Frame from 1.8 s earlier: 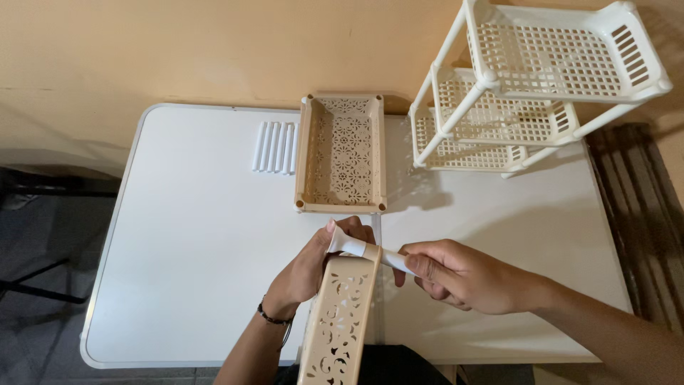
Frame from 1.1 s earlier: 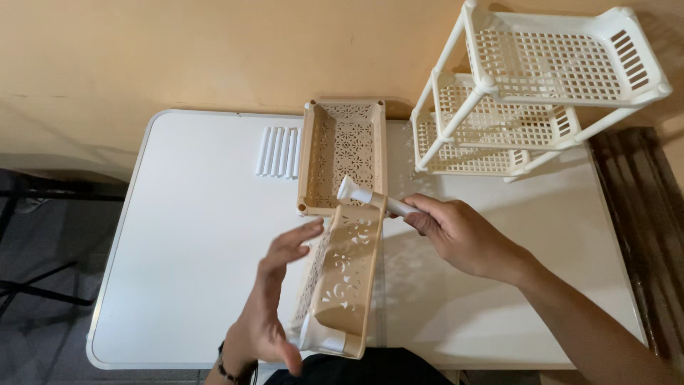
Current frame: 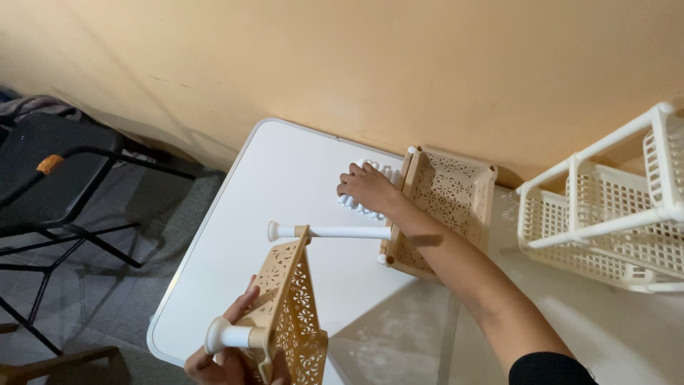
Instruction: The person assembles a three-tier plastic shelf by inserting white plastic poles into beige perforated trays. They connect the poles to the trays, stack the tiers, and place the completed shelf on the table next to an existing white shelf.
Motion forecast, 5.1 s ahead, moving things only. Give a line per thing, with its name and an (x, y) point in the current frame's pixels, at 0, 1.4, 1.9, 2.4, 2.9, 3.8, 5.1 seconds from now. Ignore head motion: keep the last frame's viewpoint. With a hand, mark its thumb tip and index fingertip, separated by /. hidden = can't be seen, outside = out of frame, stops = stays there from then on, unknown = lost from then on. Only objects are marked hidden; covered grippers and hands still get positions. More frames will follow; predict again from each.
beige perforated tray with white feet: (286, 315) (448, 348) (457, 357) (450, 355) (447, 357) (449, 356) (460, 352)
white plastic pole: (351, 231) (533, 296) (549, 306) (537, 304) (534, 304) (537, 292) (576, 286)
white plastic pole: (353, 192) (544, 353) (549, 372) (536, 368) (519, 355) (529, 358) (589, 351)
left hand: (263, 339)/(241, 306) (452, 365)/(441, 320) (459, 370)/(455, 321) (453, 370)/(449, 317) (448, 372)/(443, 319) (449, 363)/(453, 329) outside/(451, 334)
right hand: (353, 192)/(345, 195) (561, 376)/(555, 351) (548, 384)/(562, 363) outside/(545, 358) (534, 381)/(520, 371) (538, 381)/(540, 360) (576, 362)/(571, 343)

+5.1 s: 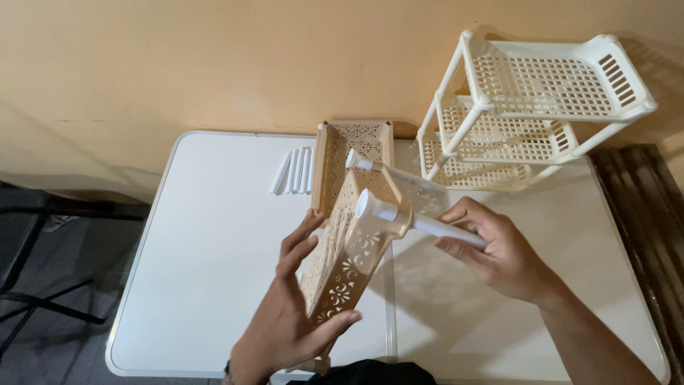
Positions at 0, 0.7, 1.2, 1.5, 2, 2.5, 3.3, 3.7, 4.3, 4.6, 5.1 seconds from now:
beige perforated tray with white feet: (344, 262) (306, 237) (145, 253) (133, 259) (156, 250) (230, 219) (317, 217) stops
white plastic pole: (413, 180) (375, 166) (243, 175) (217, 192) (224, 186) (302, 173) (358, 196) (358, 196) (356, 200) (358, 200) (350, 190)
white plastic pole: (449, 232) (412, 128) (198, 118) (168, 143) (184, 136) (278, 105) (370, 128) (370, 129) (367, 132) (371, 131) (364, 122)
white plastic pole: (281, 172) (281, 172) (281, 172) (278, 181) (271, 142) (411, 195) (397, 260) (396, 261) (393, 266) (395, 272) (398, 274)
left hand: (356, 321)/(316, 240) (308, 332)/(245, 314) (198, 314)/(100, 313) (167, 310)/(69, 311) (179, 306)/(91, 297) (250, 282)/(155, 277) (341, 275)/(294, 257) (343, 275)/(298, 264) (341, 278)/(295, 265) (344, 278)/(295, 267) (344, 276)/(295, 271)
right hand: (440, 243)/(439, 233) (407, 132)/(408, 137) (290, 130)/(291, 132) (281, 184)/(265, 185) (284, 141)/(281, 140) (423, 214)/(412, 207) (413, 275)/(413, 248) (406, 270)/(403, 247) (401, 281)/(412, 255) (402, 287)/(403, 270) (409, 289)/(404, 262)

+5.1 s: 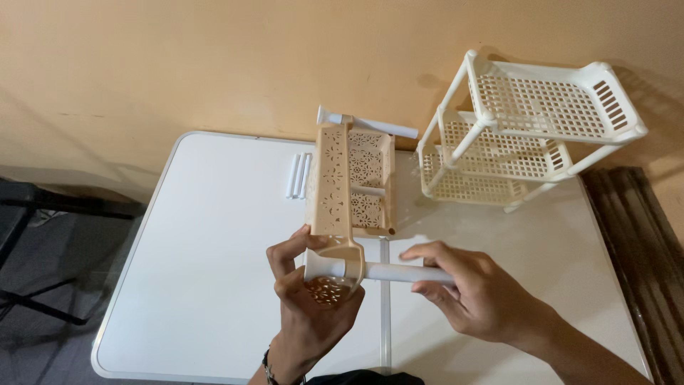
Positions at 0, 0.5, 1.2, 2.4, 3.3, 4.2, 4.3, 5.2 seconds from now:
beige perforated tray with white feet: (335, 216) (332, 213) (335, 216) (334, 240) (353, 295) (350, 289) stops
white plastic pole: (369, 190) (367, 187) (373, 203) (468, 256) (431, 349) (432, 334) stops
white plastic pole: (386, 127) (385, 124) (397, 142) (458, 156) (426, 252) (419, 243) stops
white plastic pole: (408, 274) (407, 276) (401, 281) (258, 255) (290, 230) (287, 237) stops
white plastic pole: (293, 175) (293, 175) (293, 175) (293, 175) (293, 175) (291, 167) (290, 167) (378, 277)
left hand: (357, 274)/(317, 263) (355, 275)/(312, 266) (350, 282)/(311, 261) (272, 254)/(232, 216) (293, 271)/(293, 273) (292, 187)/(283, 190) (290, 190)/(282, 193) (369, 324)/(366, 304)
right hand: (419, 288)/(414, 262) (410, 293)/(414, 257) (393, 291)/(392, 267) (492, 227)/(442, 227) (408, 279)/(399, 281) (431, 276)/(422, 284) (434, 279)/(425, 282) (381, 314)/(378, 293)

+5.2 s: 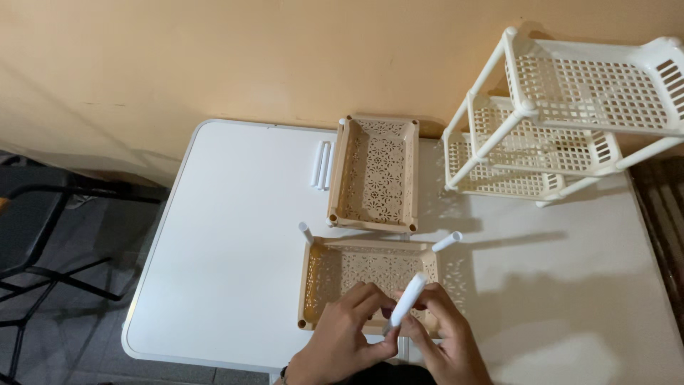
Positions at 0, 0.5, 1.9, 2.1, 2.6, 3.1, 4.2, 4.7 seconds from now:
beige perforated tray with white feet: (369, 283) (369, 283) (379, 310) (373, 312) (368, 298) stops
white plastic pole: (459, 338) (459, 338) (451, 384) (465, 371) (431, 367) (424, 370) (423, 364) (418, 356)
white plastic pole: (447, 242) (447, 242) hidden (423, 283) hidden hidden hidden hidden
white plastic pole: (306, 232) (306, 232) (376, 206) (386, 207) (397, 200) (405, 204) (403, 199) (398, 194)
white plastic pole: (407, 299) (361, 317) (446, 348) (438, 370) (450, 365) (451, 355) (448, 352) (444, 360)
left hand: (394, 333)/(391, 310) (298, 290)/(292, 287) outside/(366, 323) outside/(372, 317) (358, 374)/(380, 307) (363, 370)/(385, 305) (362, 378)/(386, 310) (363, 382)/(378, 312)
right hand: (407, 320)/(404, 297) (357, 337)/(362, 304) (438, 351)/(431, 323) (455, 333)/(439, 310) (470, 313)/(447, 299) (453, 333)/(441, 302) (447, 338)/(442, 307) (440, 344)/(449, 314)

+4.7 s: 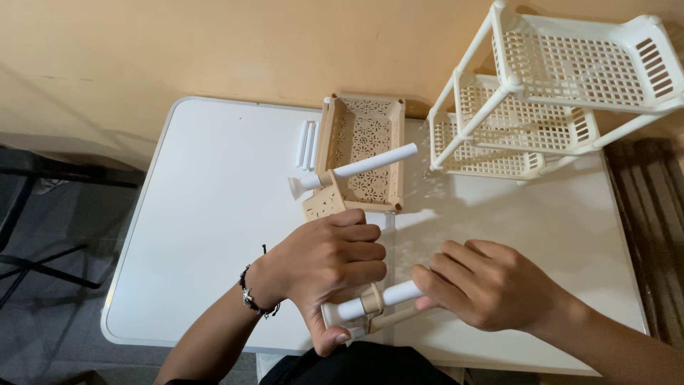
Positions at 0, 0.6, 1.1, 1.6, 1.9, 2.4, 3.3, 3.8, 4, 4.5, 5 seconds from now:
beige perforated tray with white feet: (344, 260) (354, 264) (372, 267) (379, 264) (367, 273) (361, 273) (359, 279) (359, 279) (359, 279) (359, 279) hidden
beige perforated tray: (362, 150) (362, 150) (362, 150) (362, 150) (362, 150) (362, 150) (362, 146) (367, 141) (370, 143) (403, 218) (389, 273)
white plastic pole: (398, 317) (452, 304) (497, 294) (511, 314) (472, 319) (445, 321) (444, 323) (444, 323) (444, 323) (444, 323) hidden
white plastic pole: hidden hidden (448, 201) (476, 211) (454, 218) (436, 232) (436, 232) (436, 232) (436, 232) hidden hidden
white plastic pole: (375, 161) (397, 171) (326, 168) (330, 171) (293, 212) (292, 224) (294, 224) (294, 224) (294, 224) hidden hidden
white plastic pole: (417, 289) (434, 311) (364, 344) (330, 321) (280, 343) (286, 318) (286, 320) (286, 320) (286, 320) (286, 320) hidden
left hand: (345, 338)/(358, 274) (349, 361)/(374, 291) (321, 332)/(315, 312) (255, 303)/(295, 236) (290, 275)/(295, 248) (296, 275)/(299, 257) (317, 181)/(313, 182) (323, 182)/(321, 184) (319, 176)/(319, 184) (275, 182)/(294, 193) (290, 255)/(295, 276)
right hand: (416, 298)/(425, 270) (440, 314)/(453, 327) (509, 241)/(494, 253) (452, 268)/(442, 254) (435, 271)/(428, 256) (419, 276)/(416, 272) (397, 181)/(406, 183) (409, 178)/(412, 169) (421, 175)/(416, 159) (498, 189)/(465, 176) (460, 208)/(441, 201)

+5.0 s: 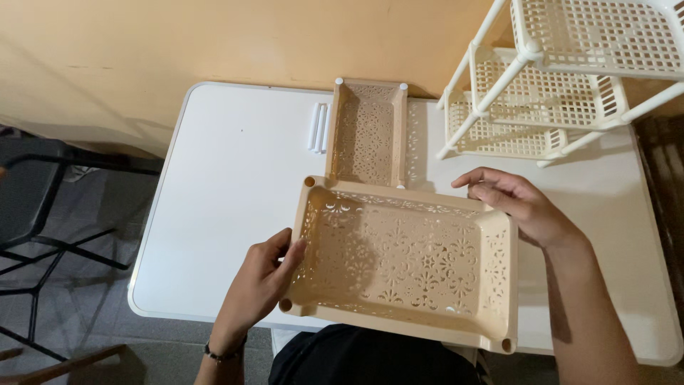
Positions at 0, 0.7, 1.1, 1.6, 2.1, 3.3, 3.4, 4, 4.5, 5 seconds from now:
beige perforated tray: (401, 262) (385, 260) (385, 256) (383, 257) (396, 248) (466, 201) (478, 205) (468, 204) (456, 201) (456, 205)
white plastic pole: hidden hidden hidden hidden (304, 310) (375, 250) stops
left hand: (301, 242)/(306, 263) (296, 252)/(304, 268) (298, 249)/(304, 266) (250, 282)/(281, 270) (311, 304)/(312, 293) (387, 255)/(376, 257) (388, 257)/(377, 257) (388, 256)/(379, 257) (387, 249)/(378, 250) (390, 254)/(381, 251)
right hand: (478, 195)/(458, 188) (477, 271)/(482, 252) (474, 268)/(480, 249) (478, 266)/(477, 247) (366, 337)/(364, 279) (423, 211)/(402, 188) (426, 221)/(400, 202) (427, 223)/(404, 199) (411, 229)/(397, 196) (420, 239)/(400, 204)

